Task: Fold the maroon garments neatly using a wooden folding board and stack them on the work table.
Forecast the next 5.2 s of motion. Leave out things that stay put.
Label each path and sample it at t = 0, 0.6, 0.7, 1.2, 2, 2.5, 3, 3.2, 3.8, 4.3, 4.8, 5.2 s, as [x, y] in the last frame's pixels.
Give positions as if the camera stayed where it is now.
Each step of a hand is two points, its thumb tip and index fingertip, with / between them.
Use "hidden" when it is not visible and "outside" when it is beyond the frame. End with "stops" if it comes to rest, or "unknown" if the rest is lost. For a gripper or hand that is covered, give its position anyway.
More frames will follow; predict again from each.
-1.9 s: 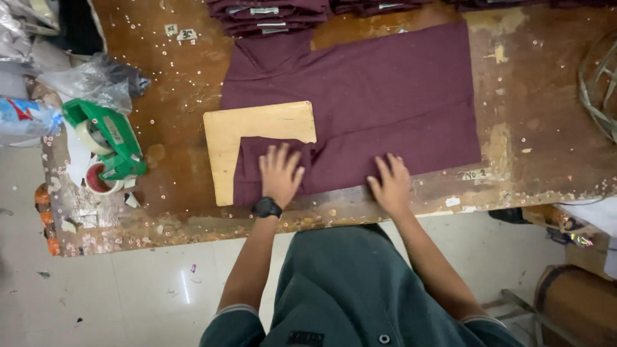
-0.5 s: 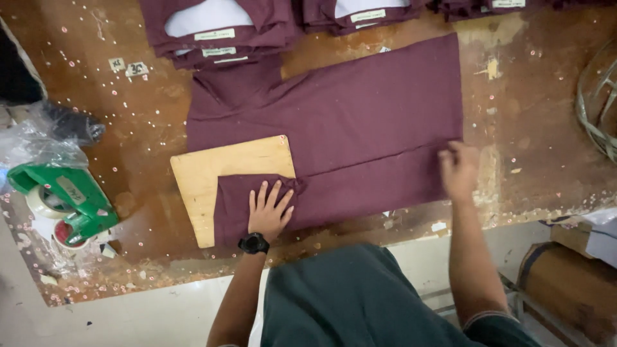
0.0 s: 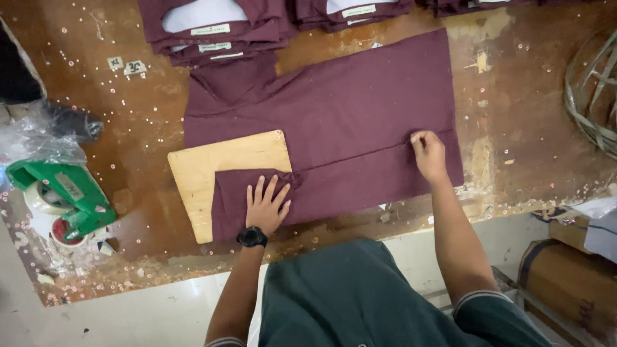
maroon shirt: [326, 135] [328, 134] [327, 134] [327, 129] [316, 148] [323, 176] [322, 182] [320, 186] [336, 177] [316, 169] [301, 190] [290, 186]
left hand: [289, 200]/[289, 184] [290, 201]/[290, 185] [290, 201]/[291, 185] [286, 199]/[283, 182] [194, 143]/[195, 151] [215, 192]/[213, 189] [226, 223]/[215, 222] [267, 192]/[253, 176] [340, 200]/[326, 189] [454, 186]/[452, 186] [361, 211]/[355, 208] [391, 213]/[373, 198]
right hand: [417, 138]/[415, 140] [419, 143]/[425, 141] [418, 143]/[426, 143] [516, 126]/[539, 124] [408, 80]/[410, 73] [402, 166]/[405, 157] [291, 198]/[288, 193] [292, 194]/[288, 185] [497, 125]/[512, 113] [445, 102]/[448, 93] [403, 167]/[387, 166] [390, 175]/[386, 172]

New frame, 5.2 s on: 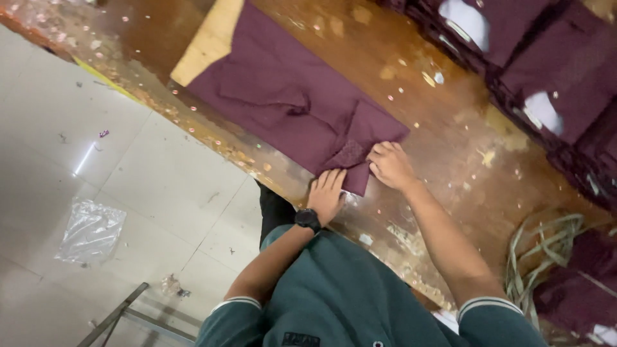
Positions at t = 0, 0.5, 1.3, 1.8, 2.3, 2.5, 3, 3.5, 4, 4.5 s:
maroon shirt: [294, 101] [257, 77] [224, 26] [261, 88] [258, 84] [262, 80] [255, 78] [267, 80] [262, 74] [272, 122]
wooden folding board: [210, 40] [210, 40] [241, 46] [286, 150] [284, 149] [289, 147] [293, 152] [339, 206] [415, 147] [415, 147]
left hand: [344, 196]/[344, 170] [229, 105]/[227, 108] [165, 84]/[155, 89] [231, 151]/[222, 138] [228, 137]/[220, 135] [229, 132]/[226, 130] [200, 68]/[193, 63] [206, 50]/[202, 53] [227, 113]/[216, 106] [230, 116]/[222, 117]
right hand: [372, 164]/[370, 161] [216, 55]/[225, 52] [289, 22]/[284, 1] [325, 111]/[322, 99] [315, 107]/[321, 97] [321, 102]/[326, 91] [301, 152]/[300, 155] [361, 242]/[355, 239] [334, 96]/[350, 91] [295, 149]/[300, 146]

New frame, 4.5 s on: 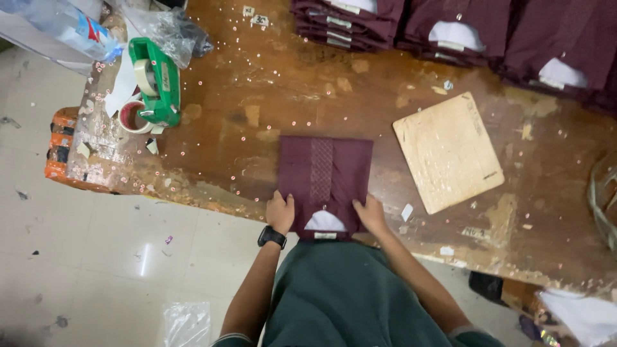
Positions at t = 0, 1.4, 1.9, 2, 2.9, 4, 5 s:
maroon shirt: [325, 185] [246, 113] outside outside outside outside [244, 61]
stack of folded maroon shirts: hidden outside outside outside outside outside [239, 69]
left hand: [290, 195]/[282, 198] [203, 108]/[208, 102] outside outside outside outside [241, 135]/[240, 90]
right hand: [355, 200]/[356, 195] [269, 118]/[263, 99] outside outside outside outside [278, 96]/[277, 98]

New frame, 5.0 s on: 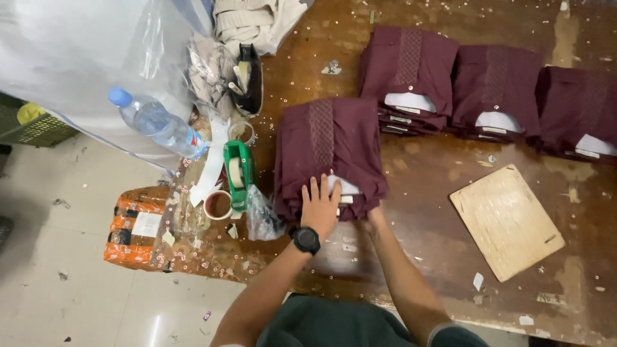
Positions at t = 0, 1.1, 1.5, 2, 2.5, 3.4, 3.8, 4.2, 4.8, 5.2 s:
maroon shirt: [330, 154] [416, 218] [418, 222] [415, 220] [381, 201] [377, 189] [379, 181] [387, 179] [397, 187] [394, 187]
stack of folded maroon shirts: [328, 162] [412, 221] [416, 223] [411, 221] [385, 198] [381, 188] [380, 184] [385, 183] [396, 192] [393, 191]
left hand: [334, 219]/[337, 182] [356, 253]/[399, 242] [331, 232]/[324, 227] [348, 181]/[351, 189] [380, 104]/[377, 116] [337, 169]/[340, 179] [355, 180]/[341, 170] [363, 181]/[340, 164] [390, 224]/[400, 211] [395, 226]/[397, 210]
right hand: [369, 185]/[366, 185] [405, 277]/[399, 272] [525, 233]/[515, 225] [456, 194]/[446, 193] [429, 207]/[420, 208] [427, 245]/[440, 240] [412, 196]/[414, 191] [427, 191]/[428, 185] [408, 240]/[409, 207] [405, 230]/[401, 204]

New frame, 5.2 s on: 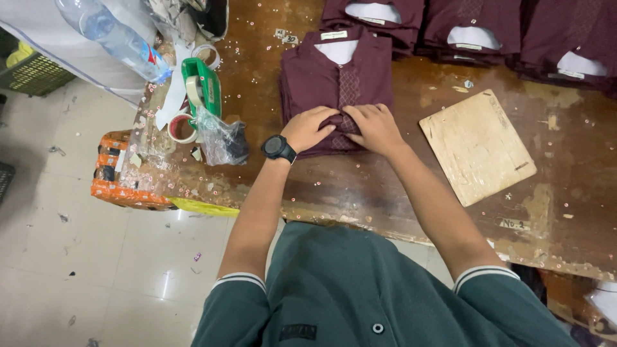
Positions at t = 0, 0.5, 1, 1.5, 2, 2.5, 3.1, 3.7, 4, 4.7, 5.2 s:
maroon shirt: [337, 89] [338, 89] [338, 90] [338, 89] [338, 85] [340, 83] [335, 104] [337, 111] [339, 115] [353, 117] [440, 157]
stack of folded maroon shirts: [335, 93] [336, 93] [336, 94] [336, 93] [336, 92] [336, 93] [334, 111] [334, 117] [334, 117] [336, 117] [336, 104]
left hand: [333, 125]/[339, 111] [328, 146]/[335, 111] [321, 135]/[334, 112] [326, 147]/[336, 114] [325, 140]/[337, 115] [325, 128]/[335, 109] [317, 153]/[332, 143] [274, 173]/[302, 171] [263, 154]/[289, 153] [328, 139]/[318, 125] [408, 169]/[398, 161]
right hand: [350, 137]/[345, 108] [351, 137]/[342, 113] [346, 154]/[338, 130] [354, 146]/[341, 118] [353, 146]/[347, 115] [355, 141]/[348, 139] [363, 127]/[370, 129] [367, 131]/[373, 128] [370, 136]/[376, 125] [385, 140]/[392, 126] [461, 178]/[466, 170]

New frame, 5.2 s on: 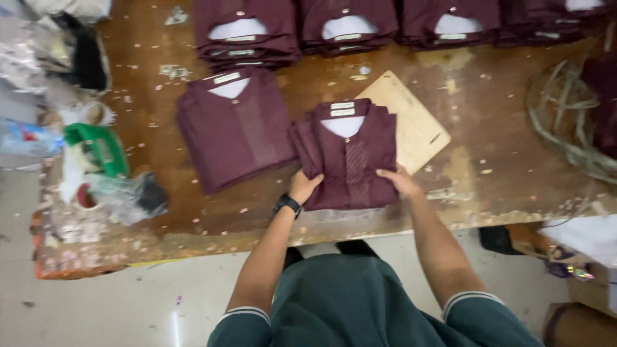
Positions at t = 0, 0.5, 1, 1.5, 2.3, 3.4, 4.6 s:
maroon shirt: [349, 154] [412, 143] [397, 147] stops
left hand: [322, 175]/[314, 167] [378, 161]/[369, 156] [331, 171]/[317, 157] [234, 180]/[233, 165] [232, 177]/[231, 165] [231, 185]/[230, 169] [172, 140]/[195, 146]
right hand: [371, 170]/[378, 159] [432, 163]/[438, 151] [442, 149]/[461, 141] [264, 170]/[249, 146] [259, 172]/[244, 150] [256, 177]/[242, 155] [251, 159]/[243, 146]

